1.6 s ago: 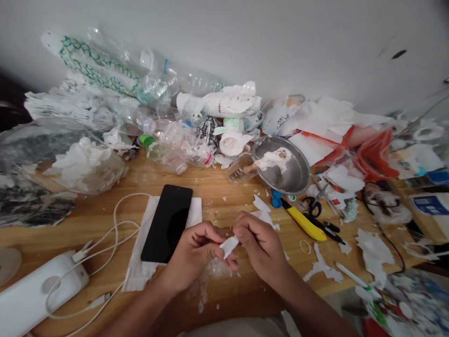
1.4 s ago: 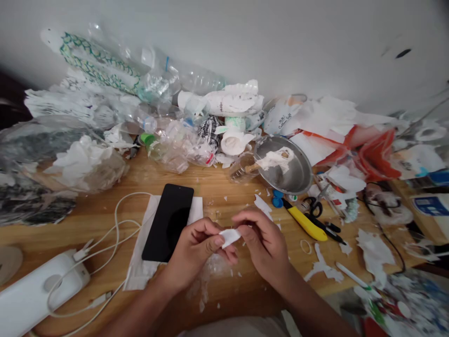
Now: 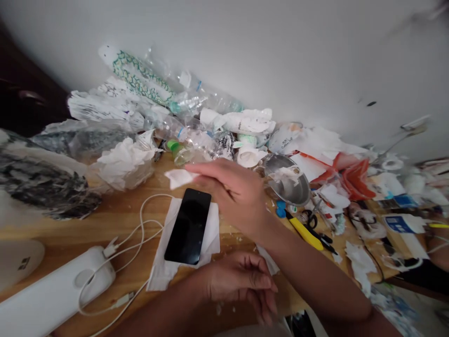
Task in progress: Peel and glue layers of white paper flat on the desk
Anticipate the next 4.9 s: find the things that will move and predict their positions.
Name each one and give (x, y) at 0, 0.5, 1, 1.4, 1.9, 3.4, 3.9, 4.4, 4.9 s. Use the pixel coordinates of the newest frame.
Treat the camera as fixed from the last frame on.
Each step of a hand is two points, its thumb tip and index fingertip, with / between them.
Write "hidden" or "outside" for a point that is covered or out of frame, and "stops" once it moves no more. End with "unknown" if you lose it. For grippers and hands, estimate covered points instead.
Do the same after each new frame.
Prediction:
paintbrush with paper-covered handle: (276, 176) (276, 176) (276, 176) (276, 176) (276, 176) (279, 172) (285, 170) (299, 179) (312, 186)
thin wooden stick: hidden hidden hidden hidden hidden (271, 208) (265, 206) (255, 203) (249, 199)
left hand: (269, 281)/(273, 288) (255, 252)/(261, 263) (268, 311)/(267, 314) (285, 334)/(249, 336) (290, 323)/outside (272, 209)/(264, 216) (272, 209)/(268, 202) (266, 205)/(260, 204) (246, 196)/(261, 203)
right hand: (199, 177)/(183, 171) (115, 145)/(113, 139) (189, 174)/(186, 168) (210, 207)/(216, 204) (246, 233)/(251, 240) (295, 184)/(298, 172) (292, 163)/(289, 169) unknown

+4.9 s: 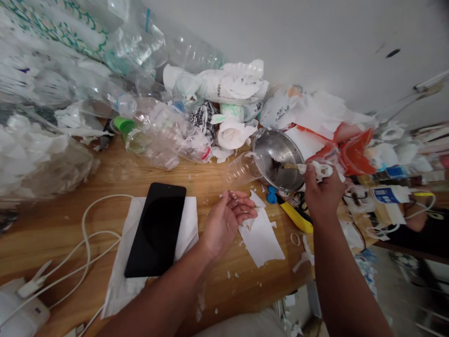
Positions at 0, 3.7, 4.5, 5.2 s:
paintbrush with paper-covered handle: (306, 168) (275, 227) (277, 260) (315, 259)
thin wooden stick: (231, 193) (229, 194) (218, 226) (225, 224)
left hand: (228, 189)/(245, 198) (230, 198)/(230, 199) (219, 230)/(215, 233) (223, 231)/(216, 230)
right hand: (306, 167)/(309, 168) (267, 239)/(278, 228) (272, 269)/(278, 259) (309, 264)/(318, 253)

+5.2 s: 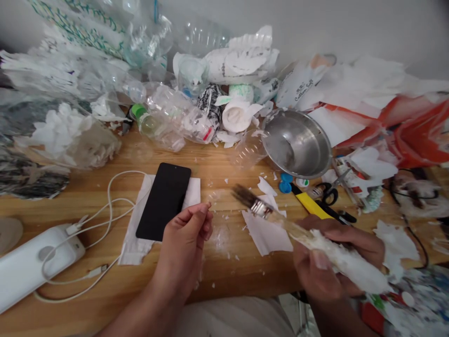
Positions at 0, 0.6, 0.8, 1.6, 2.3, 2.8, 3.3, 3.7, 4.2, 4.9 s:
paintbrush with paper-covered handle: (298, 233) (278, 226) (279, 218) (279, 230) (286, 223) (283, 227) (345, 139) (275, 137) stops
thin wooden stick: (218, 200) (224, 211) (224, 209) (224, 210) (226, 210) (227, 215) (228, 208) (227, 200) hidden hidden
left hand: (213, 205)/(211, 206) (220, 210)/(218, 217) (218, 209)/(217, 215) (223, 210)/(219, 218) (221, 212)/(215, 220) (221, 214)/(217, 221) (217, 203)/(217, 213) (213, 200)/(219, 201) (211, 199)/(215, 185) (248, 225)/(258, 207)
right hand: (304, 248)/(316, 236) (288, 230)/(293, 223) (287, 221)/(292, 215) (289, 239)/(296, 229) (294, 228)/(300, 221) (293, 231)/(295, 226) (382, 124)/(376, 124) (274, 128)/(280, 133) (317, 198)/(316, 195) (264, 211)/(269, 206)

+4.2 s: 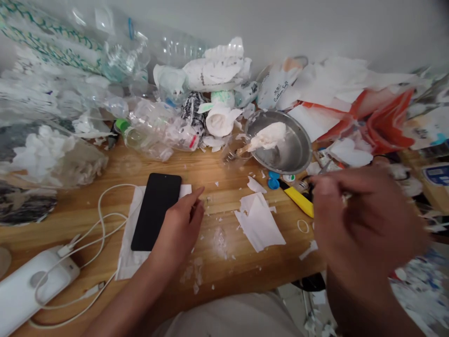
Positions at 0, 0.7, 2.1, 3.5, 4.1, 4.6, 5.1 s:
torn white paper sheet: (259, 222) (257, 221) (216, 266) (219, 212) (215, 216) stops
left hand: (202, 204)/(206, 190) (241, 225)/(249, 207) (211, 232)/(212, 234) (200, 206)/(205, 188) (200, 217)/(213, 206) (196, 214)/(203, 208) (201, 218)/(213, 201)
right hand: (295, 195)/(293, 192) (255, 209)/(260, 204) (226, 259)/(232, 255) (232, 200)/(225, 197) (238, 197)/(227, 192) (210, 225)/(207, 202) (219, 221)/(212, 200)

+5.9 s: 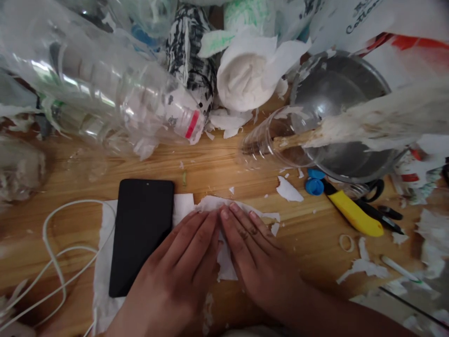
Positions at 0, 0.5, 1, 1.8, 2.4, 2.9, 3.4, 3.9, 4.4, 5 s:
left hand: (210, 255)/(222, 233) (202, 258)/(220, 232) (212, 255)/(224, 231) (212, 252)/(224, 228) (211, 252)/(222, 225) (219, 263)/(230, 240) (215, 258)/(227, 247) (214, 270)/(222, 263) (216, 267)/(223, 258) (176, 255)/(189, 236)
right hand: (238, 246)/(220, 218) (260, 245)/(235, 215) (241, 239)/(223, 216) (257, 240)/(239, 215) (245, 236)/(228, 210) (247, 232)/(224, 210) (231, 246)/(222, 213) (239, 267)/(216, 232) (239, 242)/(217, 219) (257, 227)/(229, 218)

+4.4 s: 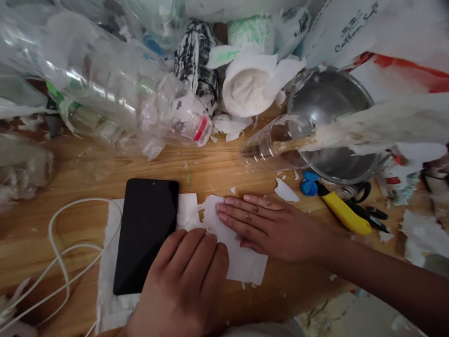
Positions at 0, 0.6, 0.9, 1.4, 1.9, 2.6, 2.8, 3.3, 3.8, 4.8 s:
torn white paper sheet: (233, 243) (233, 243) (233, 243) (234, 242) (234, 246) (235, 268) (236, 269) (233, 271) (231, 267) (232, 266)
left hand: (220, 260)/(226, 253) (184, 248)/(200, 228) (189, 242)/(204, 219) (193, 243)/(203, 217) (191, 239)/(200, 211) (246, 283)/(232, 228) (239, 266)/(238, 228) (235, 262)/(232, 225) (239, 270)/(234, 227) (235, 269)/(228, 216)
right hand: (240, 239)/(220, 216) (258, 223)/(233, 214) (237, 217)/(233, 211) (231, 215)/(228, 206) (233, 212)/(229, 203) (261, 261)/(249, 242) (261, 267)/(247, 257) (247, 264)/(242, 257) (244, 262)/(246, 266) (246, 266)/(239, 268)

